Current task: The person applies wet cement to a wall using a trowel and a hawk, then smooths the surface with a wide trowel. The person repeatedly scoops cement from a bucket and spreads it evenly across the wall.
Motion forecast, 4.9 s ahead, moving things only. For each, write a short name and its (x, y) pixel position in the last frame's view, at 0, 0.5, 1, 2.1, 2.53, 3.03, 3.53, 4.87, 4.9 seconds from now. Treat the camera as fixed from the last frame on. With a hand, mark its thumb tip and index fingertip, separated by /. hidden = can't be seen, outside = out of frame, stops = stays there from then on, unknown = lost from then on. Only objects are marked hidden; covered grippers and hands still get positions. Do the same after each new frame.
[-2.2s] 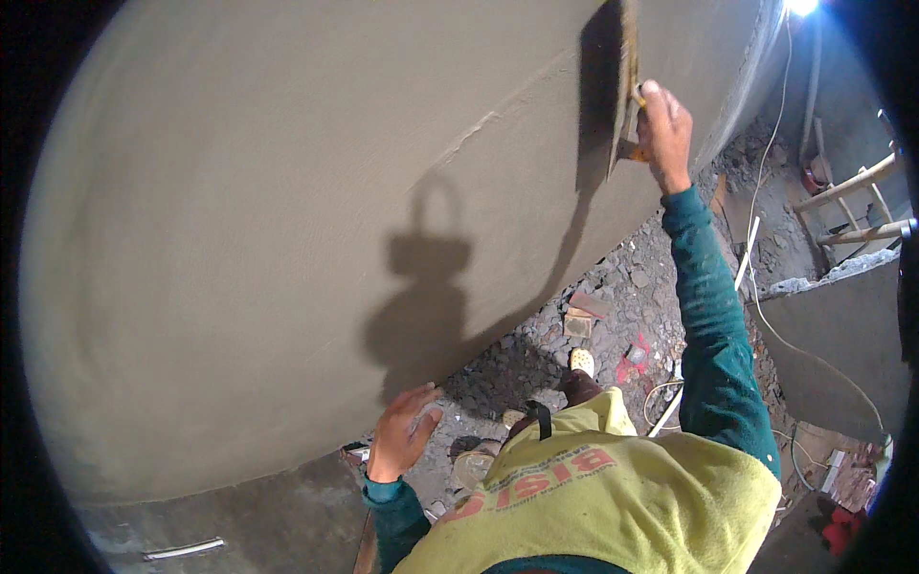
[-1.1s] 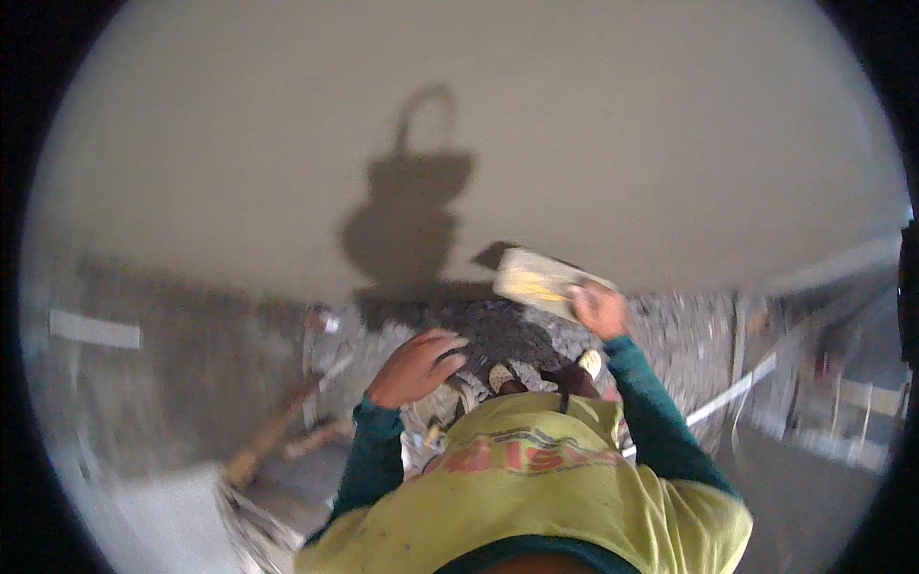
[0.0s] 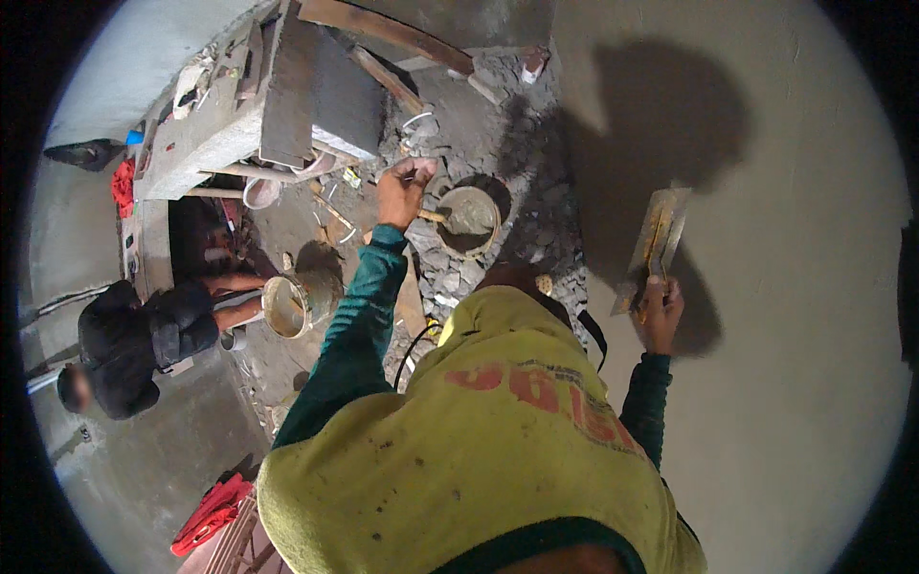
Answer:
wide plastering trowel with yellow handle: (653, 251) (623, 134) outside (570, 22) (524, 117) (502, 68) (536, 96) (553, 130) (552, 131)
left hand: (424, 169)/(425, 167) (392, 140)/(390, 138) (379, 53)/(385, 48) (426, 13)/(430, 20) (444, 5)/(449, 11) (494, 61)/(491, 76) (534, 86)/(533, 97) (550, 124)/(550, 130) (550, 124)/(550, 130)
right hand: (655, 278)/(652, 282) (626, 168)/(626, 168) (572, 20)/(578, 24) (542, 25)/(552, 37) (481, 110)/(507, 118) (476, 70)/(493, 72) (449, 183)/(457, 193) (437, 221)/(443, 228) (439, 220)/(444, 227)

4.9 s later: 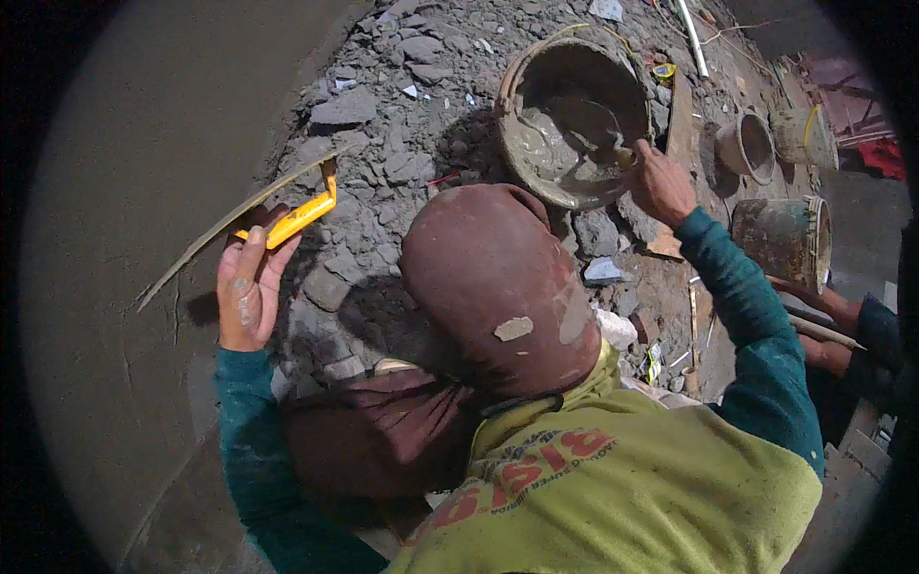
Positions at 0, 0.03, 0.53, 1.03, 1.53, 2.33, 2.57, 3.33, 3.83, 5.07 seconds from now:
wide plastering trowel with yellow handle: (256, 211) (259, 209) (252, 207) (271, 160) (378, 112) (356, 117) (349, 93) (264, 106) (154, 267) (191, 304)
wooden-handled scooping trowel: (600, 152) (598, 151) (551, 156) (557, 139) (592, 79) outside outside (489, 46) hidden hidden
left hand: (251, 231)/(266, 219) (252, 231)/(266, 218) (275, 217)/(293, 215) (294, 166)/(305, 165) (413, 135)/(410, 123) (389, 130)/(389, 106) (384, 123)/(385, 97) (325, 111)/(321, 61) (221, 293)/(207, 236) (191, 298)/(199, 281)
right hand: (637, 169)/(635, 147) (628, 172)/(628, 151) (570, 178)/(581, 175) (609, 189)/(605, 196) (684, 153)/(671, 151) (629, 64)/(621, 13) (560, 69)/(578, 28) (560, 126)/(582, 101) (700, 172)/(706, 157) (500, 127)/(479, 113)

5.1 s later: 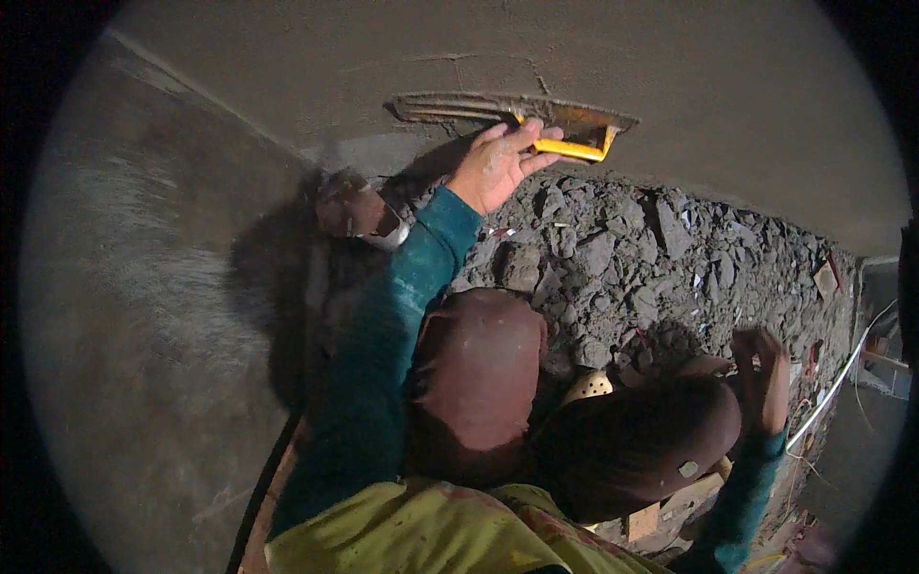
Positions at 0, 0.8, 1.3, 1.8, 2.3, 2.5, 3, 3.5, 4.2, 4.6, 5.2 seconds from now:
wide plastering trowel with yellow handle: (517, 119) (527, 2) (538, 103) (541, 156) (563, 62) (710, 8) (695, 119) (589, 195) outside (780, 59) (538, 182)
left hand: (531, 121)/(541, 127) (532, 35)/(545, 53) (289, 133)/(329, 153) (337, 224)/(326, 213) (352, 253)/(328, 246) (377, 259)/(356, 251) (407, 264)/(392, 256) (409, 266)/(391, 259) (436, 240)/(429, 231) (419, 272)/(411, 260) (427, 258)/(409, 251)
right hand: (738, 360)/(740, 343) (575, 24)/outside unknown

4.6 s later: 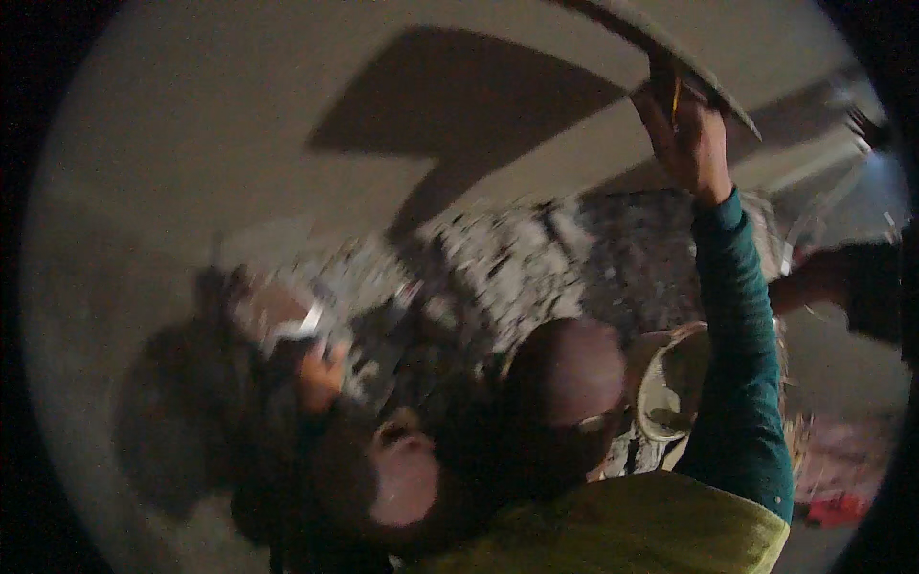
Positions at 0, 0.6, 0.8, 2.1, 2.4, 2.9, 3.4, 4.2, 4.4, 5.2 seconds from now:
wide plastering trowel with yellow handle: (663, 52) (430, 233) (420, 219) (519, 229) (511, 214) (566, 183) (628, 150) (602, 137) (598, 160) (588, 209)
cigarette: hidden hidden hidden hidden hidden hidden hidden (455, 216) (530, 190) (503, 245)
left hand: (338, 356)/(326, 345) (342, 342)/(323, 338) (342, 343)/(323, 339) (336, 348)/(317, 344) (329, 353)/(313, 346) (333, 352)/(317, 344) (337, 349)/(320, 342) (452, 253)/(447, 222) (519, 234)/(515, 196) (502, 290)/(491, 252)
right hand: (643, 105)/(647, 93) (454, 254)/(446, 237) (440, 245)/(439, 229) (538, 248)/(533, 229) (533, 231)/(528, 216) (678, 96)/(668, 71) (646, 189)/(640, 168) (622, 168)/(625, 148) (753, 56)/(748, 47) (602, 230)/(593, 208)

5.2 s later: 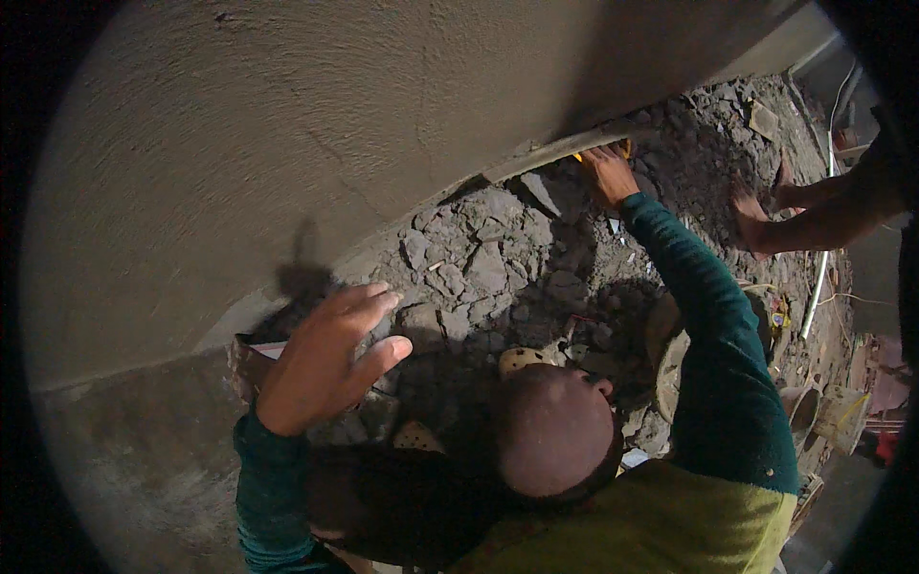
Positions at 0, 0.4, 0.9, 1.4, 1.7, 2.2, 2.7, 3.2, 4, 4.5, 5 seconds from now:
wide plastering trowel with yellow handle: (572, 151) (563, 106) (537, 140) (505, 184) (468, 198) (460, 145) hidden hidden (81, 214) (234, 150) (167, 252)
cigarette: (398, 293) (405, 301) (412, 311) (369, 326) (367, 329) (383, 322) (402, 299) (327, 272) hidden hidden hidden
left hand: (401, 351)/(389, 303) (400, 357)/(393, 310) (408, 360)/(397, 311) (379, 339)/(359, 300) (378, 360)/(361, 320) (393, 361)/(380, 320) (406, 348)/(394, 313) (340, 292)/(321, 268) (126, 385)/(115, 377) (163, 469)/(102, 447) (178, 473)/(113, 464)
right hand: (596, 172)/(577, 148) (590, 121)/(582, 96) unknown

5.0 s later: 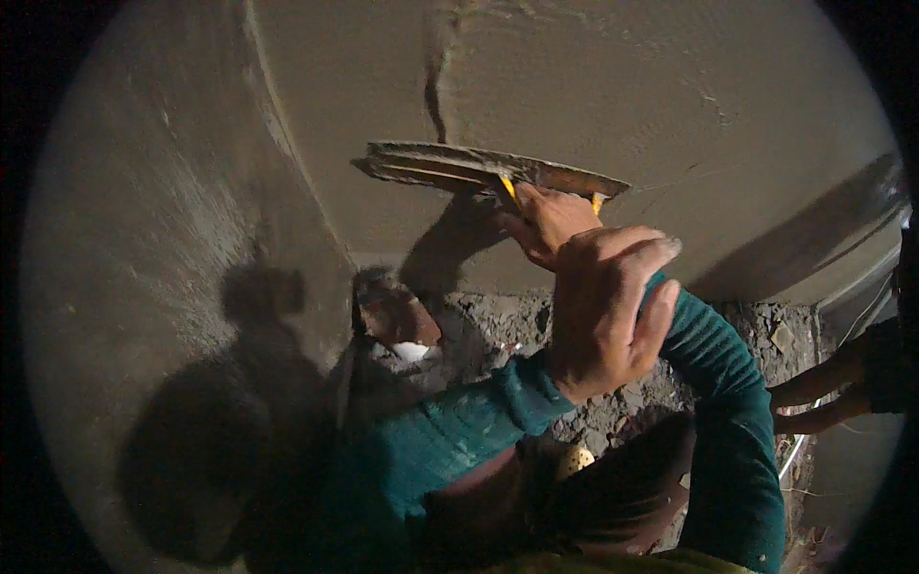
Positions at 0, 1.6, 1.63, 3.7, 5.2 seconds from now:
wide plastering trowel with yellow handle: (495, 174) outside outside (813, 155) hidden
cigarette: hidden (598, 227) (600, 229) (590, 220) (583, 216)
left hand: (666, 288)/(671, 245) (590, 223)/(575, 201) (592, 225)/(577, 203) (561, 217)/(546, 197) (565, 210)/(535, 181)
right hand: (501, 218)/(524, 208) outside outside (830, 159)/(813, 167) unknown

